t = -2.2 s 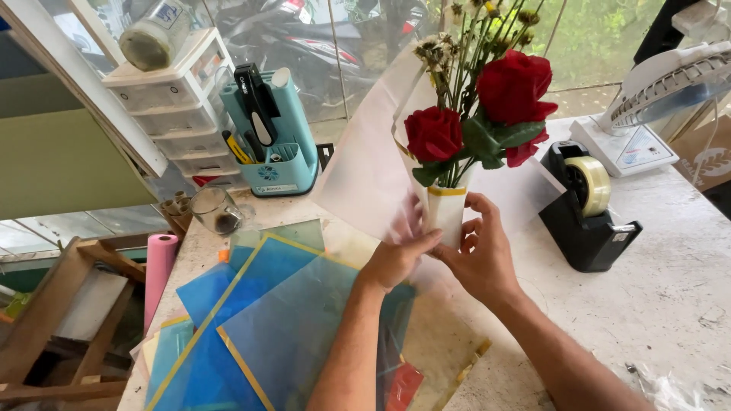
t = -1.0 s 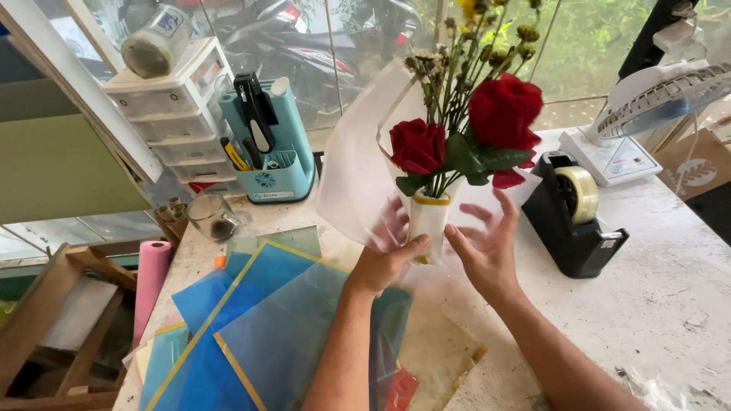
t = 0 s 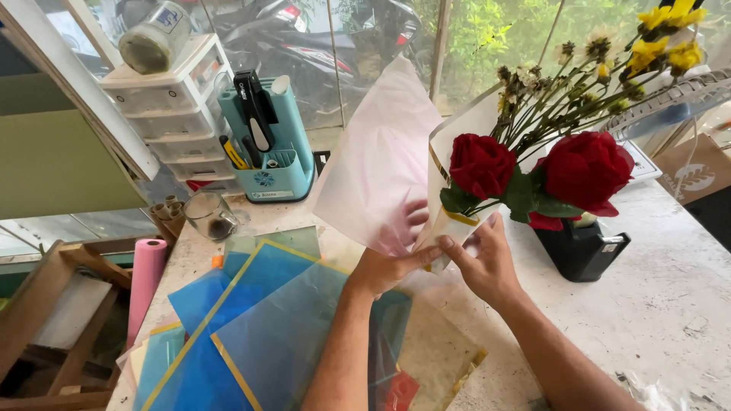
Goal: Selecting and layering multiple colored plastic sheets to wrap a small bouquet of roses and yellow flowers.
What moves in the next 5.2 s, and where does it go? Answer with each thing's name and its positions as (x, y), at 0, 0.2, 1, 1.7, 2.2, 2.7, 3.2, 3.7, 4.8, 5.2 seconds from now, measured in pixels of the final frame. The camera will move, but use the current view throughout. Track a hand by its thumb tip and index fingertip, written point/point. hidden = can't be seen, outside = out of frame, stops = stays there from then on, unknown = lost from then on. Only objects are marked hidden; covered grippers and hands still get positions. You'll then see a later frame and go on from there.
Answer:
bouquet of red roses and yellow flowers: (514, 177) (524, 173) (457, 189) (440, 208) stops
translucent pale pink sheet: (377, 171) (381, 162) (352, 169) (438, 219) (437, 207) (450, 211) (374, 290) (334, 314) (398, 278) (370, 225)
large blue sheet with gold border: (238, 317) (238, 317) (238, 317) (238, 317) (238, 317) (238, 317) (238, 317) (238, 317) (238, 312) (347, 284)
left hand: (455, 257)/(436, 199) (430, 228)/(420, 194) (327, 216)/(323, 187) (384, 230)/(384, 195) (307, 196)/(299, 185) (119, 222)/(135, 188) (96, 255)/(110, 215) (107, 246)/(138, 218) (132, 397)/(135, 376) (172, 356)/(172, 339)
right hand: (448, 239)/(453, 221) (446, 234)/(454, 221) (444, 241)/(458, 254) (487, 233)/(470, 193) (509, 209)/(488, 182) (485, 224)/(482, 182) (422, 259)/(405, 223) (372, 410)/(339, 350) (375, 408)/(346, 343) (445, 340)/(397, 275)

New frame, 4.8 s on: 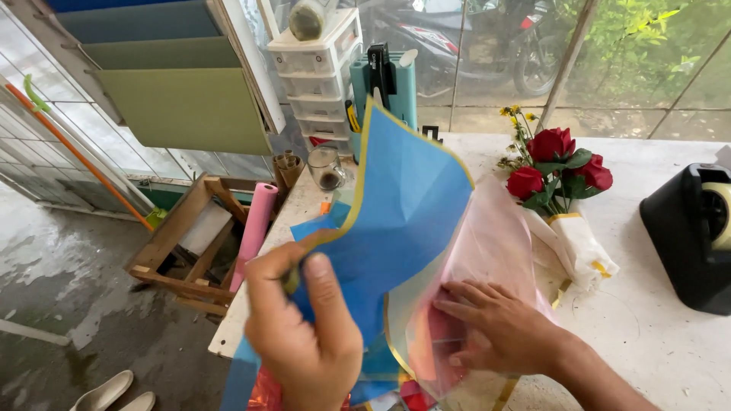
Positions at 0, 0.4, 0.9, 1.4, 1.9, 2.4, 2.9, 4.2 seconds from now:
translucent pale pink sheet: (491, 257) (484, 206) stops
large blue sheet with gold border: (388, 223) (454, 239) (482, 291) (477, 284) (477, 284) (477, 284) (477, 284) (490, 262)
small folded blue sheets with gold edge: (320, 226) (324, 238) (328, 253) (285, 252) (442, 303) (512, 268) (592, 255) (612, 293)
left hand: (313, 260)/(310, 251) (311, 258)/(310, 248) (349, 292)/(308, 277) (298, 275)/(295, 273) (473, 335)/(462, 319) (469, 342)/(448, 311) (356, 312)/(384, 310) (397, 396)/(365, 338)
right hand: (447, 362)/(430, 301) (540, 312)/(496, 248) (505, 279)/(503, 221) (458, 316)/(448, 272) (476, 292)/(461, 257) (548, 230)/(543, 219) (615, 219)/(607, 199) (456, 308)/(437, 281)

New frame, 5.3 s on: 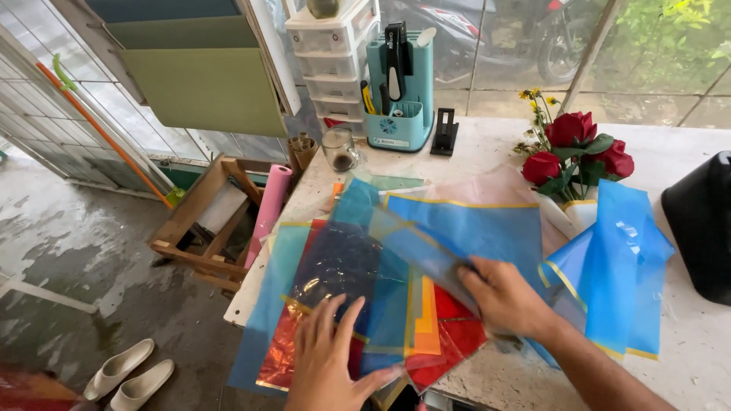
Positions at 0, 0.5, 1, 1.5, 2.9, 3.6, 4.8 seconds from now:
large blue sheet with gold border: (480, 237) (493, 217) (485, 214) (485, 242) (475, 225) stops
frosted clear sheet with gold border: (434, 257) (469, 223) (464, 226) (432, 252) hidden hidden hidden
glossy blue and red cellophane sheets: (331, 285) (339, 280) (321, 232) (306, 226) (302, 227) (299, 224) (379, 268)
gray-green sheets: hidden (375, 254) (375, 254) (375, 254) (352, 291) (370, 205) hidden
orange sheets: (426, 325) (426, 325) (426, 325) (426, 325) (388, 346) (367, 270) hidden
left hand: (401, 364)/(362, 298) (309, 308)/(315, 303) (288, 278)/(293, 266) (269, 278)/(269, 264) (262, 284)/(263, 268) (269, 278)/(267, 262) (444, 356)/(423, 293)
right hand: (460, 272)/(472, 293) (513, 222)/(496, 230) (504, 229)/(493, 239) (464, 272)/(453, 243) (398, 298)/(388, 299) (410, 252)/(423, 260) (591, 263)/(593, 218)

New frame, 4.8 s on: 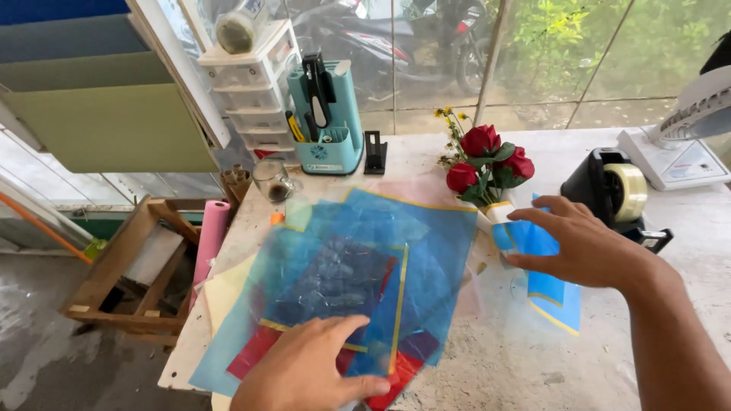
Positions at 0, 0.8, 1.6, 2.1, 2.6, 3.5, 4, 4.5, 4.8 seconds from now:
bouquet of red roses and yellow flowers: (487, 180) (488, 179) (483, 145) (431, 141) (459, 130) (448, 109) (449, 113) (412, 122) (430, 127)
small folded blue sheets with gold edge: (546, 272) (546, 272) (546, 272) (498, 239) (498, 211) (457, 206) (464, 185) (473, 164) (480, 158)
glossy blue and red cellophane sheets: (326, 297) (334, 267) stops
left hand: (392, 379)/(368, 316) (459, 238)/(460, 234) (485, 204)/(477, 207) (455, 201)/(455, 201) (463, 184)/(425, 169) (455, 187)/(448, 173) (449, 171)/(441, 158) (430, 175)/(421, 156) (438, 180)/(436, 164)
right hand: (510, 262)/(507, 221) (494, 238)/(526, 235) (476, 222)/(494, 212) (473, 241)/(477, 244) (530, 190)/(516, 222) (483, 229)/(493, 238) (483, 223)/(499, 234) (492, 197)/(490, 200) (500, 196)/(493, 200)

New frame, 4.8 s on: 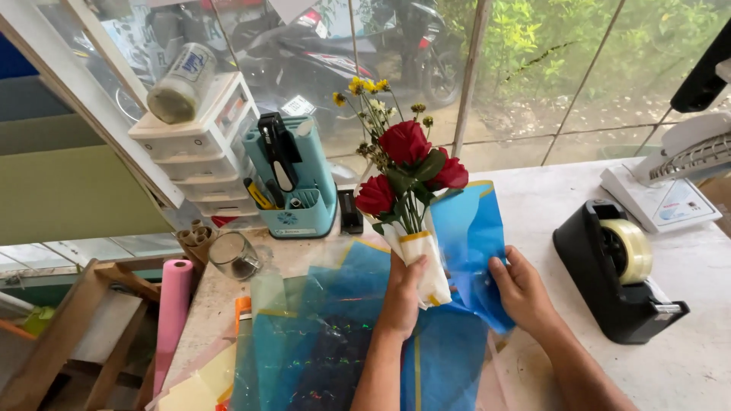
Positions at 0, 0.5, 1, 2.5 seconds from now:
bouquet of red roses and yellow flowers: (409, 194) (441, 207) (454, 219) (470, 235)
small folded blue sheets with gold edge: (474, 251) (504, 241) (600, 209) hidden
left hand: (424, 257)/(419, 230) (467, 272)/(446, 252) (465, 278)/(434, 257) (384, 295)/(369, 304)
right hand: (492, 260)/(483, 261) (516, 247)/(502, 249) (605, 240)/(591, 247) (444, 298)/(445, 270)

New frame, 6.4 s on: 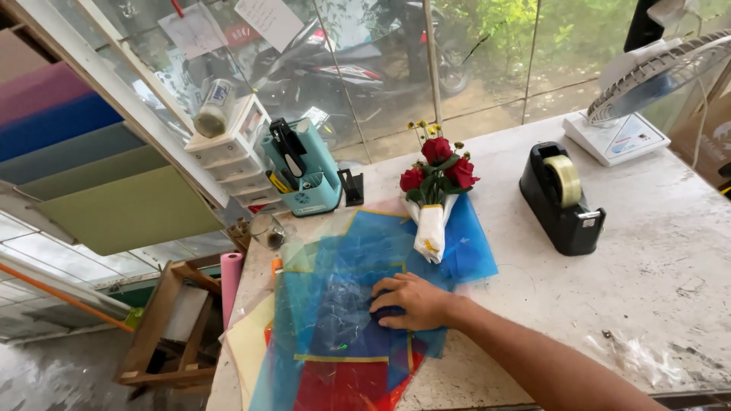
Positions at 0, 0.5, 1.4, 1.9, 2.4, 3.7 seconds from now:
bouquet of red roses and yellow flowers: (434, 192) (434, 192) (439, 182) (431, 183) (380, 176) (401, 196)
small folded blue sheets with gold edge: (468, 245) (468, 245) (468, 245) (468, 245) (452, 227) (474, 194)
right hand: (379, 321)/(372, 311) (384, 324)/(373, 314) (435, 223)/(435, 215) (433, 226)/(455, 239) (443, 231)/(460, 203) (501, 188)/(500, 178)

